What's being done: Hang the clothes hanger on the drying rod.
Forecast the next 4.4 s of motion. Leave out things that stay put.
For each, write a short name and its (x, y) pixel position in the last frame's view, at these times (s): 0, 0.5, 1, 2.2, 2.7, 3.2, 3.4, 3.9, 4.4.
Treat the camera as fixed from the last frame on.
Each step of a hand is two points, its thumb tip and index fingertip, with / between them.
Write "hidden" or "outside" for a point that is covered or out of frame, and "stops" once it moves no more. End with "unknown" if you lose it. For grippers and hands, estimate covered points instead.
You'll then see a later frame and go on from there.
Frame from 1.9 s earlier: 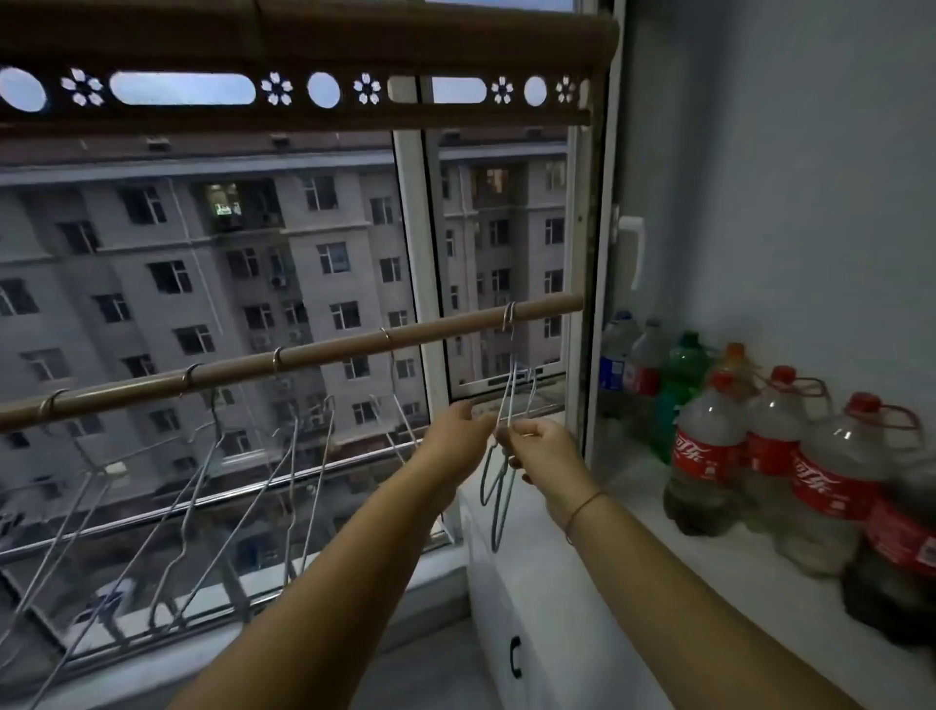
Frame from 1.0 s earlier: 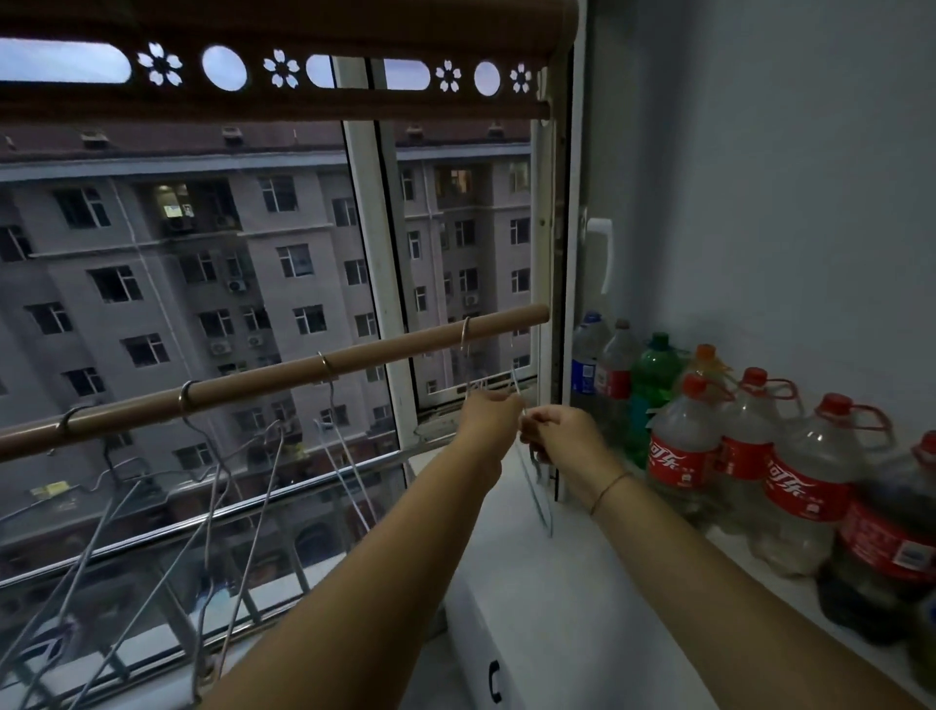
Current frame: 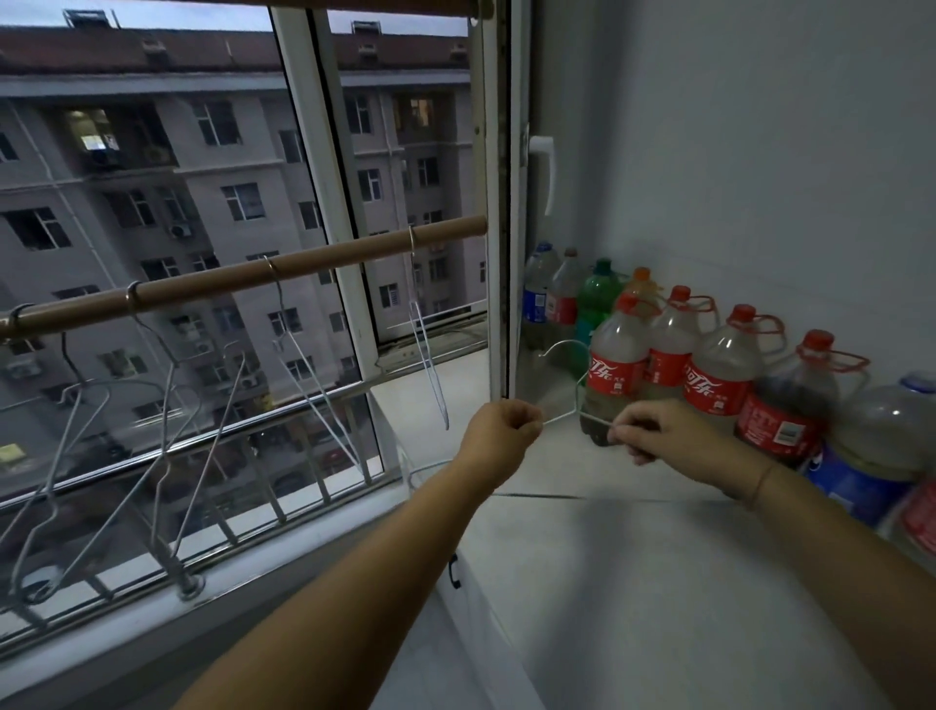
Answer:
pale blue wire hanger: (563, 447) (606, 435) (509, 348) (494, 340) stops
gray wire hanger: (427, 351) (427, 351) (427, 351) (430, 332) (416, 359) (470, 533) (470, 551) (470, 470) (422, 335)
left hand: (539, 420)/(544, 411) (572, 339)/(573, 346) (495, 280)/(501, 281) (439, 322)/(447, 327) (411, 343)/(417, 345) (428, 529)/(443, 525) (419, 520)/(439, 523) (479, 430)/(483, 437) (425, 305)/(438, 311)
right hand: (614, 429)/(609, 440) (578, 355)/(562, 368) (501, 282)/(486, 290) (448, 351)/(439, 348) (425, 350)/(411, 361) (455, 476)/(448, 459) (476, 524)/(478, 530) (499, 461)/(480, 476) (447, 349)/(432, 341)

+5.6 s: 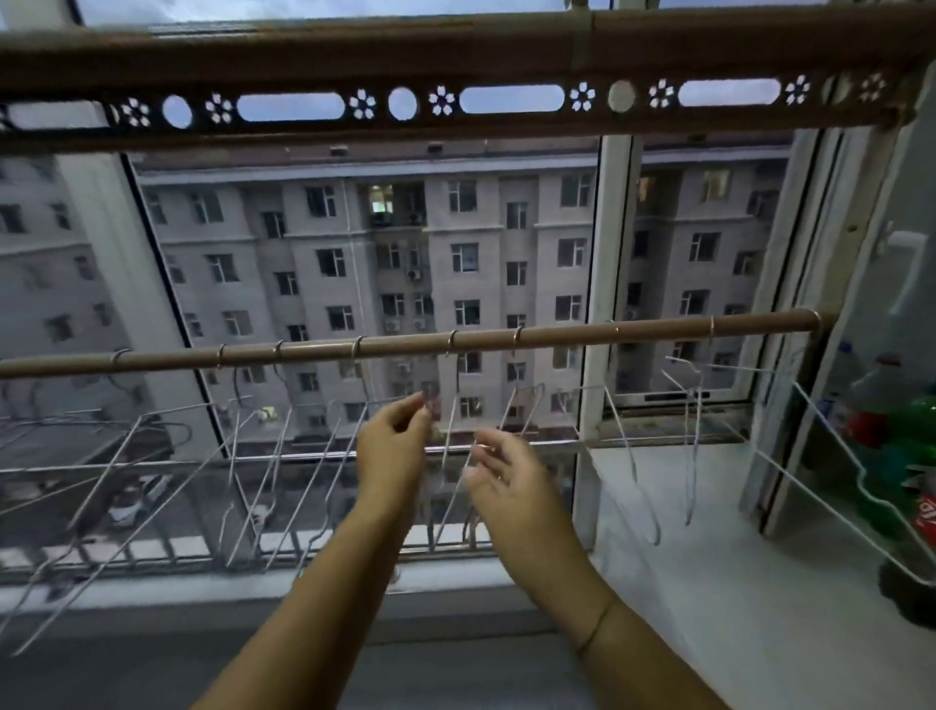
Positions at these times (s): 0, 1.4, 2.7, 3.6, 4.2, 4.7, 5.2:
white wire hanger: (443, 461) (395, 437) (400, 440) (40, 466) stops
gray metal wire hanger: hidden (241, 477) (241, 477) (241, 477) (241, 477) (217, 480) (242, 456)
left hand: (426, 407)/(425, 388) (428, 404)/(435, 413) (497, 411)/(510, 419) (391, 417)/(410, 416) (170, 417)/(185, 404) (203, 439)/(220, 443) (250, 425)/(246, 422)
right hand: (464, 463)/(468, 420) (468, 452)/(483, 428) (496, 438)/(472, 442) (420, 447)/(449, 404) (172, 476)/(200, 423) (153, 498)/(211, 461) (171, 493)/(204, 467)

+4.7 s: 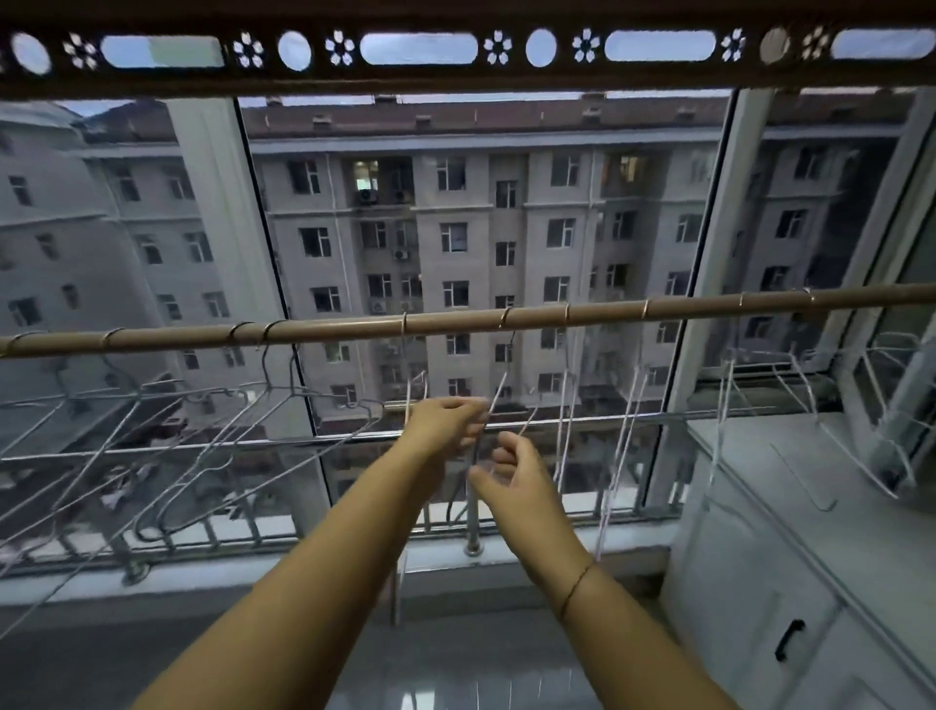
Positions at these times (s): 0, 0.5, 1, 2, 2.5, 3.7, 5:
gray metal wire hanger: (471, 447) (499, 422) (487, 438) (546, 499) (531, 421) (488, 429) (488, 429)
dark gray wire hanger: hidden hidden hidden (249, 451) (249, 451) (249, 451) (321, 422)
left hand: (484, 403)/(492, 408) (507, 390)/(517, 386) (494, 417)/(502, 406) (545, 462)/(557, 477) (532, 376)/(540, 383) (216, 397)/(233, 382) (343, 378)/(352, 370)
right hand: (469, 461)/(495, 425) (464, 458)/(480, 432) (497, 454)/(496, 440) (541, 482)/(528, 496) (531, 408)/(509, 399) (220, 439)/(251, 396) (317, 408)/(312, 399)

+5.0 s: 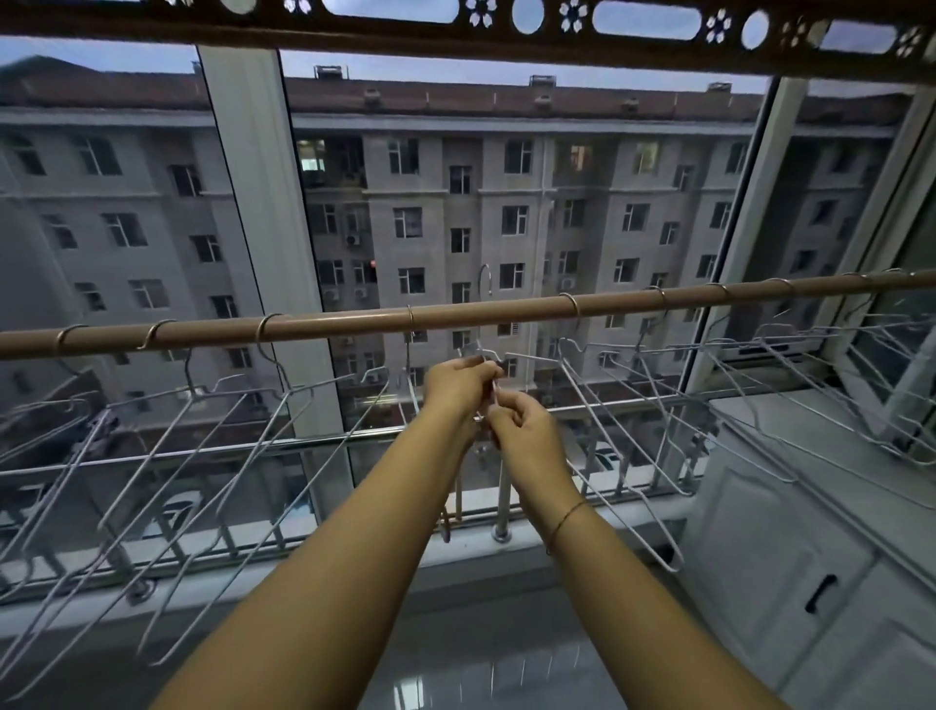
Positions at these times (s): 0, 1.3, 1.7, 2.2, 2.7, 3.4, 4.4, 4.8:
dark gray wire hanger: (490, 417) (521, 572) (584, 549) (537, 438) (506, 438) (480, 445) stops
pale green wire hanger: (417, 432) (417, 432) (417, 432) (417, 432) (417, 432) (417, 432) (394, 447) (364, 471)
left hand: (494, 370)/(500, 362) (489, 533)/(472, 523) (588, 482)/(592, 514) (538, 375)/(557, 390) (506, 382)/(520, 390) (435, 395)/(453, 397) (424, 389)/(432, 391) (397, 441)/(397, 445)
right hand: (490, 403)/(479, 393) (559, 550)/(552, 564) (587, 524)/(570, 532) (534, 406)/(524, 417) (511, 431)/(494, 435) (527, 439)/(526, 401) (407, 456)/(391, 440) (414, 456)/(406, 439)

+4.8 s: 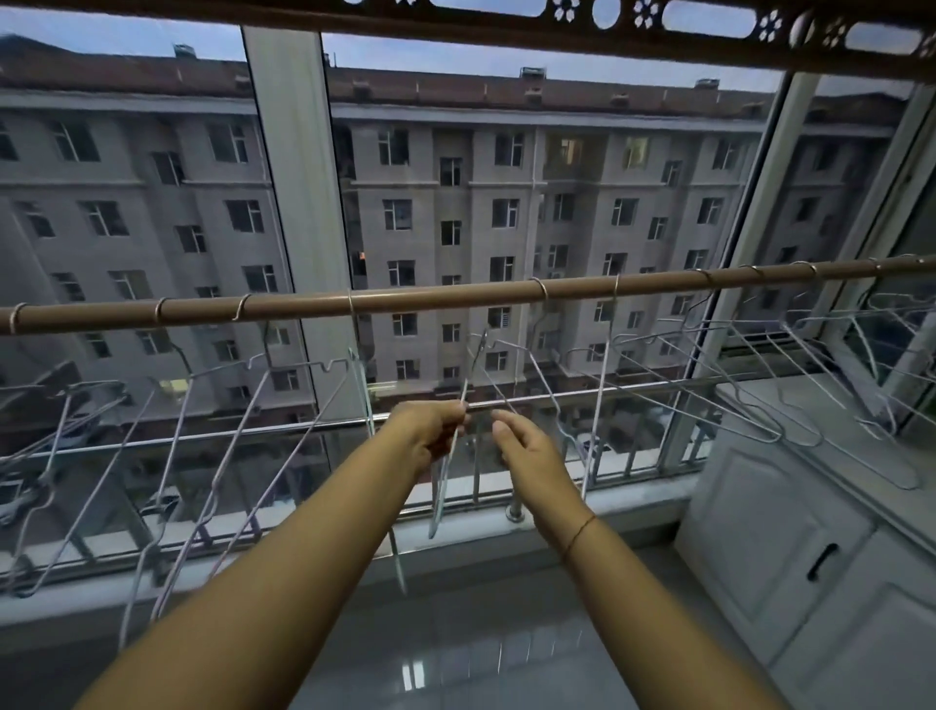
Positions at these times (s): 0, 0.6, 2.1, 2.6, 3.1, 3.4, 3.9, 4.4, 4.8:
pale green wire hanger: (456, 432) (482, 520) (459, 425) stops
pale pink wire hanger: (241, 468) (241, 468) (241, 468) (232, 482) (276, 454) (291, 504) (299, 611) (340, 568) (335, 524)
left hand: (468, 410)/(472, 413) (442, 471)/(447, 467) (316, 384)/(332, 367) (232, 416)/(255, 395) (279, 393)/(284, 382) (293, 451)/(305, 435) (251, 591)/(280, 592) (318, 547)/(323, 583) (294, 420)/(307, 435)
right hand: (493, 421)/(481, 407) (531, 511)/(526, 533) (461, 439)/(469, 388) (200, 491)/(231, 447) (239, 453)/(221, 436) (291, 473)/(274, 472) (326, 577)/(325, 555) (324, 585)/(291, 602) (283, 467)/(246, 457)

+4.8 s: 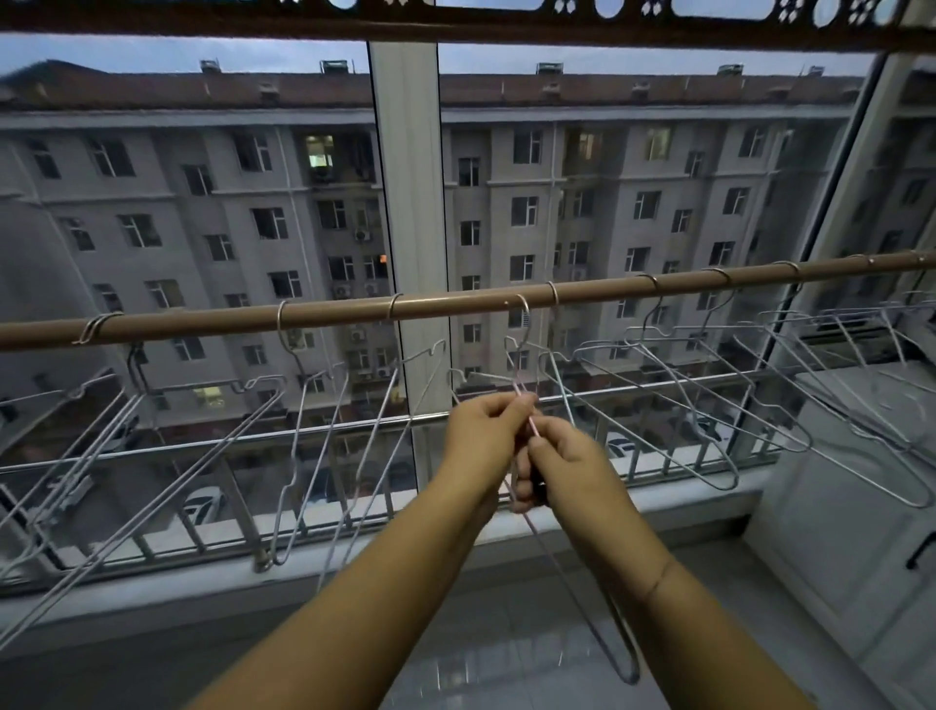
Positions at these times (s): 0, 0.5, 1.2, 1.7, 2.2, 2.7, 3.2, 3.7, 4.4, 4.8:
pale pink wire hanger: (548, 490) (533, 469) (519, 422) stops
pink wire hanger: hidden (98, 504) (98, 504) (98, 504) (102, 510) (54, 514) outside stops
light blue wire hanger: hidden (116, 506) (116, 506) (116, 506) (136, 506) (175, 482) (219, 470) (243, 612) (258, 663) (280, 636)
left hand: (531, 394)/(546, 407) (513, 381)/(525, 390) (337, 413)/(352, 401) (29, 431)/(52, 412) (117, 449)/(128, 453) (76, 447)/(91, 448) (175, 400)/(205, 389) (241, 546)/(245, 535) (222, 607)/(232, 600) (255, 548)/(272, 554)
right hand: (532, 434)/(501, 426) (508, 410)/(484, 411) (361, 409)/(384, 348) (91, 460)/(102, 444) (107, 456)/(93, 460) (157, 434)/(126, 430) (203, 427)/(192, 435) (238, 560)/(219, 561) (280, 620)/(276, 642) (246, 581)/(224, 595)

